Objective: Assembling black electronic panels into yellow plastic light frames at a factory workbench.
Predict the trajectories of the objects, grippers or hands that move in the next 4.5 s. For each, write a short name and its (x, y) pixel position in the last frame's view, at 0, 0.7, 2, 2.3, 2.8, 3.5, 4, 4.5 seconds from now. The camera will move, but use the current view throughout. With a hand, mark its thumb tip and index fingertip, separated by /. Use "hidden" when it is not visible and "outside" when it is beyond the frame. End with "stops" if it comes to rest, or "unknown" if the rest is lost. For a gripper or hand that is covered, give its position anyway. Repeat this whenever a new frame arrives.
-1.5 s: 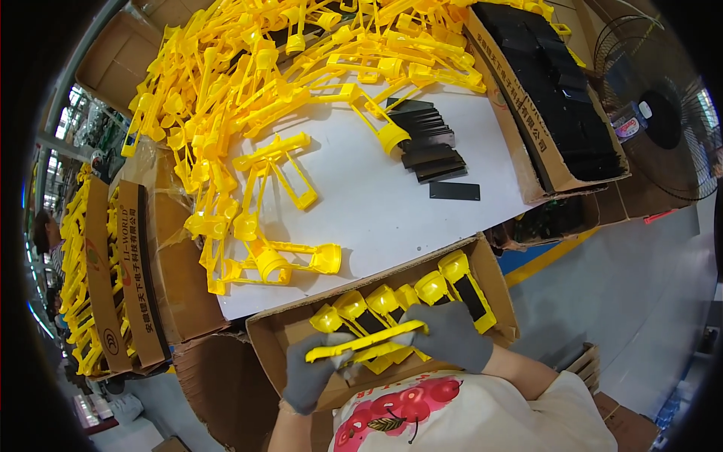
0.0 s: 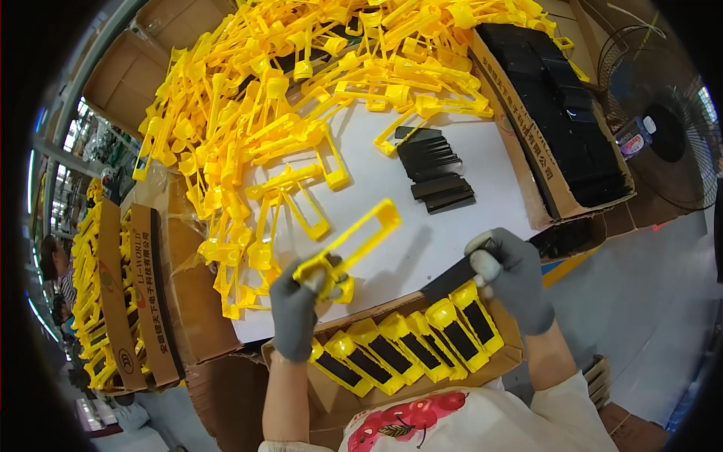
yellow plastic light frame: (345, 249) (395, 320) (306, 382) (330, 376) (306, 379) stops
yellow plastic light frame: (267, 232) (267, 232) (267, 232) (267, 232) (267, 232) (274, 221) (265, 223) (337, 294)
stack of black panels: (435, 173) (435, 173) (444, 169) (437, 185) (446, 226) stops
black rectangular panel: (450, 279) (414, 318) (317, 380) (338, 376) stops
black rectangular panel: (418, 133) (418, 133) (418, 133) (418, 133) (418, 133) (418, 133) (423, 134) (440, 256)
left hand: (327, 271)/(331, 252) (370, 339)/(376, 320) (291, 385)/(288, 376) (318, 365)/(295, 345) (285, 357)/(278, 347) (277, 251)/(260, 248) (252, 248)/(245, 248) (309, 314)/(312, 296)
right hand: (468, 262)/(465, 254) (432, 315)/(438, 302) (431, 141)/(437, 130) (430, 158)/(427, 144) (456, 215)/(456, 199) (456, 156)/(458, 145) (436, 144)/(435, 132) (466, 223)/(468, 214)

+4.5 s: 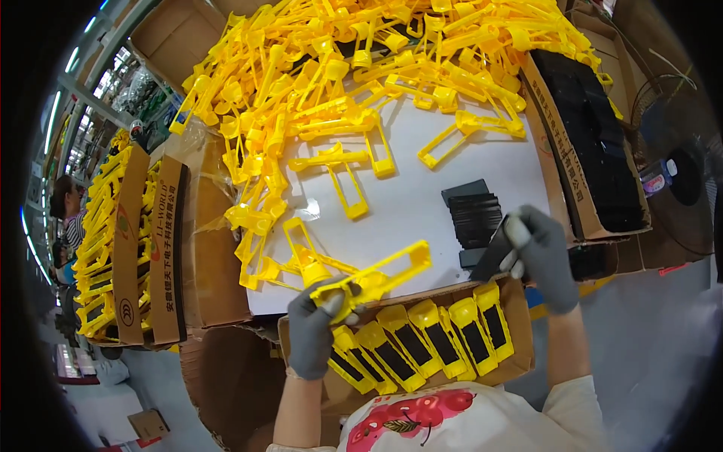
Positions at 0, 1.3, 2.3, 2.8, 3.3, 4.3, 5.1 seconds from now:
yellow plastic light frame: (371, 279) (446, 314) (435, 324) (443, 319) (423, 335) (320, 376) (372, 360)
black rectangular panel: (493, 253) (455, 324) (448, 345) (452, 331) (438, 338) (316, 375) (356, 365)
left hand: (339, 295)/(343, 277) (407, 339)/(410, 317) (420, 353)/(412, 321) (400, 342)/(408, 323) (400, 354)/(400, 334) (303, 365)/(297, 348) (322, 299)/(310, 260)
right hand: (512, 228)/(512, 221) (474, 332)/(472, 316) (470, 350)/(471, 337) (476, 328)/(470, 319) (454, 338)/(477, 312) (471, 335)/(485, 320) (510, 271)/(516, 264)

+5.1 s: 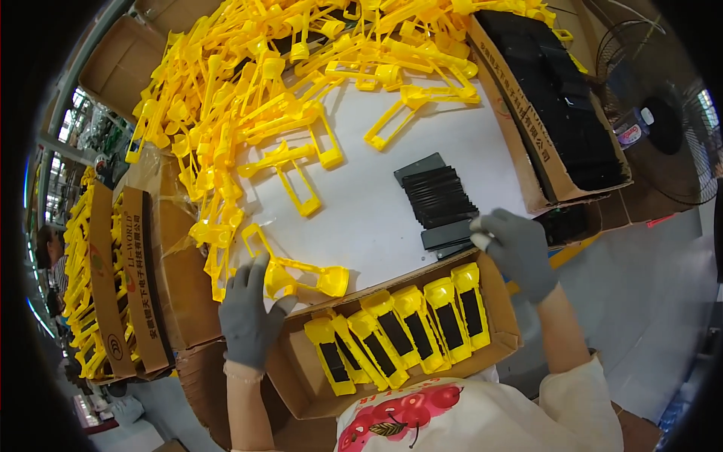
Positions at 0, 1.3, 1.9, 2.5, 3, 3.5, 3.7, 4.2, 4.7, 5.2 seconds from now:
yellow plastic light frame: (268, 262) (381, 307) (384, 346) (298, 368) stops
yellow plastic light frame: (314, 277) (314, 277) (314, 277) (314, 277) (284, 275) (276, 287) (353, 308) (380, 311) (379, 350) (291, 378)
black rectangular panel: (455, 249) (397, 312) (398, 352) (301, 372) (309, 371) (309, 371) hidden hidden hidden hidden
black rectangular panel: hidden hidden hidden hidden hidden (420, 286) (386, 330) (389, 322) (335, 357) (292, 381)
left hand: (287, 302)/(268, 265) (354, 328)/(360, 309) (371, 359)/(372, 341) (280, 358)/(275, 344) (321, 280)/(336, 270) (261, 311)/(251, 305) (326, 330)/(324, 314) (362, 338)/(366, 318) (367, 361)/(369, 345) (282, 367)/(277, 351)
right hand: (473, 244)/(479, 236) (415, 308)/(423, 292) (419, 339)/(423, 321) (453, 281)/(454, 260) (467, 237)/(470, 219) (446, 286)/(452, 269) (412, 321)/(417, 303) (406, 316)/(412, 300) (414, 342)/(419, 327) (434, 305)/(437, 278)

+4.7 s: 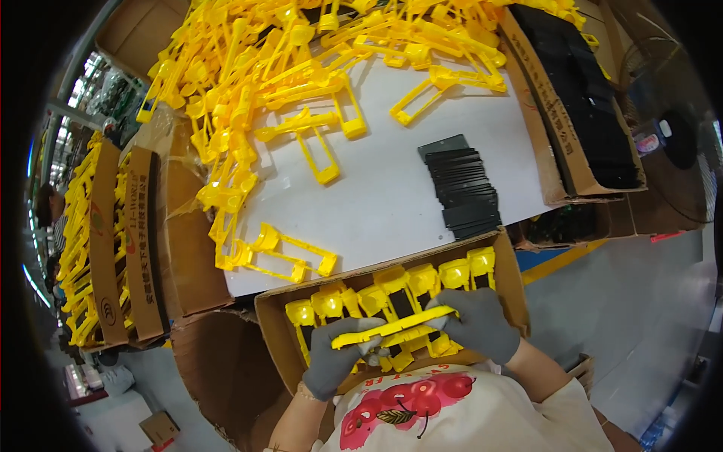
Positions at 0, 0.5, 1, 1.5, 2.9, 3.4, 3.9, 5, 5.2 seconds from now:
yellow plastic light frame: (393, 327) (295, 352) (303, 333) stops
yellow plastic light frame: (297, 249) (297, 249) (300, 250) (294, 233) (402, 321) (443, 315) (448, 285) stops
yellow plastic light frame: (270, 261) (270, 261) (270, 261) (270, 261) (270, 261) (270, 261) (277, 262) (411, 283) (406, 293)
black rectangular panel: (347, 331) (297, 355) (304, 341) stops
black rectangular panel: hidden hidden hidden (463, 230) hidden (443, 318) (456, 296) stops
left hand: (376, 339)/(379, 323) (284, 341)/(280, 323) (276, 242)/(257, 228) (266, 239)/(263, 227) (383, 334)/(383, 314) (418, 317)/(419, 306) (284, 254)/(277, 230) (382, 310)/(387, 290) (388, 316)/(390, 297)
right hand: (426, 323)/(432, 307) (450, 285)/(454, 259) (490, 221)/(492, 200) (462, 229)/(450, 206) (427, 308)/(449, 274) (488, 266)/(494, 249) (497, 220)/(501, 204) (436, 294)/(443, 279) (434, 301)/(452, 274)

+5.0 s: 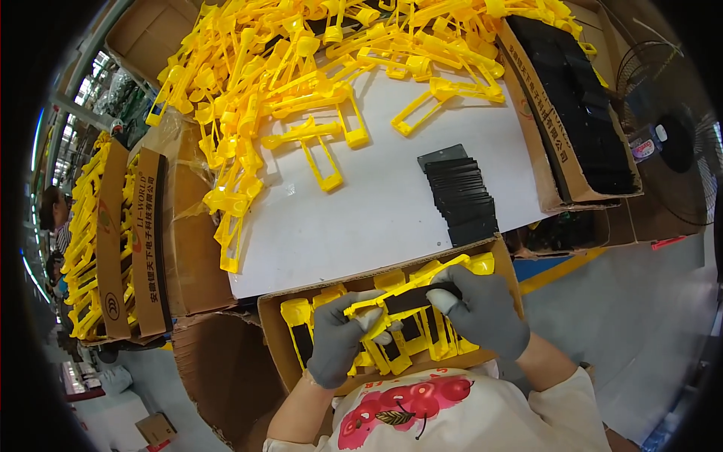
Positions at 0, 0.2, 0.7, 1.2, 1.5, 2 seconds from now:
yellow plastic light frame: (407, 285) (402, 295) (408, 331) (448, 300) stops
yellow plastic light frame: (300, 133) (300, 133) (300, 133) (300, 133) (299, 132) (341, 205)
yellow plastic light frame: (320, 162) (320, 162) (320, 162) (320, 162) (315, 161) (370, 224)
black rectangular panel: (416, 297) (416, 300) (435, 303) (454, 305) stops
black rectangular panel: hidden hidden hidden hidden (463, 236) (509, 220)
left hand: (379, 311)/(385, 292) (385, 318)/(387, 299) (380, 334)/(381, 322) (337, 224)/(320, 220) (294, 149)/(299, 123) (314, 240)/(305, 198)
right hand: (431, 296)/(438, 282) (430, 304)/(447, 277) (452, 330)/(459, 312) (470, 239)/(469, 227) (467, 233)/(472, 218) (500, 228)/(501, 215)

